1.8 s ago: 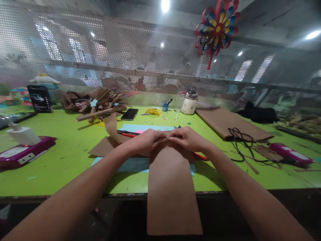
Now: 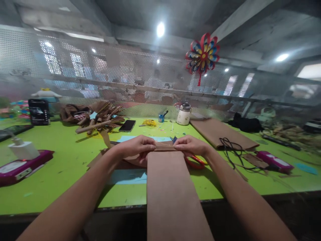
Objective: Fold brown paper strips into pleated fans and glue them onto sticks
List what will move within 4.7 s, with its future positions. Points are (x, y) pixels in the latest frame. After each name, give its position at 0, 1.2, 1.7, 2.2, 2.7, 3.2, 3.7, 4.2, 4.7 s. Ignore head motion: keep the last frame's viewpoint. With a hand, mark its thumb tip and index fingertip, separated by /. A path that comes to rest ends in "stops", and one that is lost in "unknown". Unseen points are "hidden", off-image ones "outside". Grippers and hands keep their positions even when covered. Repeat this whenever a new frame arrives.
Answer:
brown paper strip with pleated end: (172, 191) (166, 191) (166, 185) (170, 184) (176, 188) (179, 189) (179, 183) (179, 183) (181, 181)
left hand: (157, 148)/(156, 152) (162, 157)/(161, 157) (156, 150)/(155, 151) (161, 147)/(168, 150) (163, 149)/(170, 151) (165, 152)/(168, 156) (166, 152)/(168, 155) (166, 153)/(169, 153) (164, 151)/(164, 155)
right hand: (177, 148)/(176, 151) (166, 155)/(166, 159) (171, 149)/(165, 146) (170, 149)/(163, 147) (169, 148)/(163, 146) (169, 148)/(164, 147) (174, 144)/(168, 141) (170, 148)/(169, 149) (173, 146)/(172, 147)

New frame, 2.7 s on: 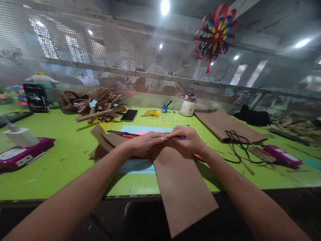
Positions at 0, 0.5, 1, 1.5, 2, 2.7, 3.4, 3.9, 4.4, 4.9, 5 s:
brown paper strip with pleated end: (181, 179) (184, 180) (184, 175) (183, 174) (185, 172) (184, 175) (182, 180) (191, 181) (207, 185) (169, 180) (169, 180)
left hand: (167, 140)/(174, 142) (170, 143)/(172, 147) (171, 143)/(172, 146) (170, 144)/(172, 143) (168, 142)/(167, 146) (168, 142)/(165, 147) (167, 143)/(160, 148) (167, 139)/(169, 144) (171, 143)/(173, 146) (165, 143)/(162, 143) (163, 143)/(161, 143)
right hand: (173, 139)/(167, 137) (173, 139)/(168, 138) (179, 135)/(173, 132) (174, 139)/(173, 140) (178, 136)/(176, 138) (178, 137)/(177, 139) (178, 140)/(179, 144) (186, 130)/(178, 125) (180, 140)/(177, 138) (173, 143)/(171, 144) (174, 144)/(170, 144)

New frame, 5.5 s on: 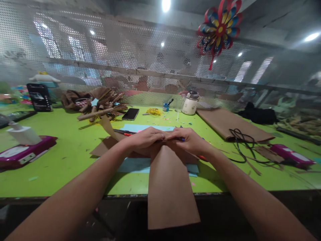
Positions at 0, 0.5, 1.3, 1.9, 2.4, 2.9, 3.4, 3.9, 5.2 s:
brown paper strip with pleated end: (171, 182) (175, 180) (175, 179) (175, 172) (173, 169) (172, 165) (173, 160) (175, 162) (179, 164)
left hand: (167, 137)/(172, 144) (169, 143)/(174, 147) (169, 144)/(174, 145) (168, 141)/(176, 138) (166, 140)/(174, 135) (165, 136)/(171, 135) (163, 136)/(173, 130) (167, 135)/(171, 135) (166, 135)/(161, 140)
right hand: (173, 142)/(165, 141) (175, 143)/(167, 139) (176, 140)/(176, 143) (177, 138)/(177, 138) (177, 137)/(176, 136) (178, 138)/(177, 135) (179, 132)/(179, 132) stops

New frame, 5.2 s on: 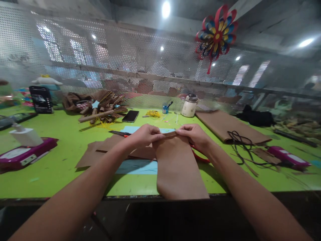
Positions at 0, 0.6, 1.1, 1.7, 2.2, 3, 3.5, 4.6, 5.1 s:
brown paper strip with pleated end: (178, 165) (178, 163) (179, 159) (173, 188) (168, 181) (166, 170) (167, 172) (180, 175) (182, 169)
left hand: (165, 137)/(161, 142) (163, 134)/(161, 138) (162, 132)/(159, 135) (169, 146)/(172, 147) (161, 124)/(164, 132) (160, 143)/(162, 143) (160, 145)/(163, 142) (169, 144)/(174, 146) (169, 145)/(173, 147)
right hand: (178, 133)/(178, 133) (180, 129)/(180, 132) (185, 123)/(178, 124) (181, 147)/(172, 143) (176, 142)/(172, 145) (174, 142)/(167, 139) (177, 142)/(169, 140) (176, 141)/(168, 138) (176, 135)/(174, 138)

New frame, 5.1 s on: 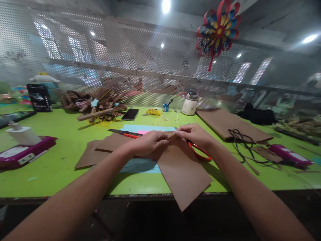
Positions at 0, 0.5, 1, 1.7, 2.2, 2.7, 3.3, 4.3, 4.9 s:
brown paper strip with pleated end: (182, 168) (182, 168) (181, 167) (180, 165) (182, 173) (187, 168) (183, 176) (176, 173) (185, 188)
left hand: (169, 143)/(173, 145) (170, 142)/(173, 144) (168, 142)/(168, 145) (171, 139)/(169, 144) (171, 142)/(176, 143) (169, 142)/(167, 149) (170, 149)/(168, 154) (165, 142)/(159, 148) (171, 145)/(172, 150)
right hand: (176, 134)/(174, 137) (176, 133)/(176, 135) (177, 136)/(175, 135) (173, 133)/(175, 135) (173, 139)/(173, 139) (178, 134)/(179, 135) (177, 144)/(176, 146) (183, 139)/(186, 146) (182, 146)/(175, 142)

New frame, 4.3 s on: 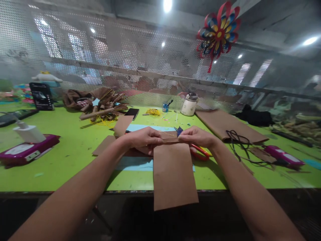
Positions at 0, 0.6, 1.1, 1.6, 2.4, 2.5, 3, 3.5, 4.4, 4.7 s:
brown paper strip with pleated end: (174, 171) (182, 184) (161, 176) (163, 174) (167, 169) (167, 169) (167, 174) (166, 172) stops
left hand: (165, 142)/(159, 147) (170, 144)/(171, 149) (165, 131)/(165, 135) (163, 147)/(160, 150) (155, 147)/(159, 149) (154, 148)/(159, 150) (156, 149)/(160, 151) (163, 140)/(158, 146) (167, 141)/(164, 146) (168, 142)/(165, 147)
right hand: (182, 138)/(184, 146) (181, 145)/(174, 141) (171, 149)/(167, 151) (169, 147)/(166, 148) (175, 148)/(174, 150) (177, 149)/(175, 151) (179, 151)/(176, 152) (173, 147)/(172, 148) (171, 146)/(168, 144) (171, 143)/(178, 148)

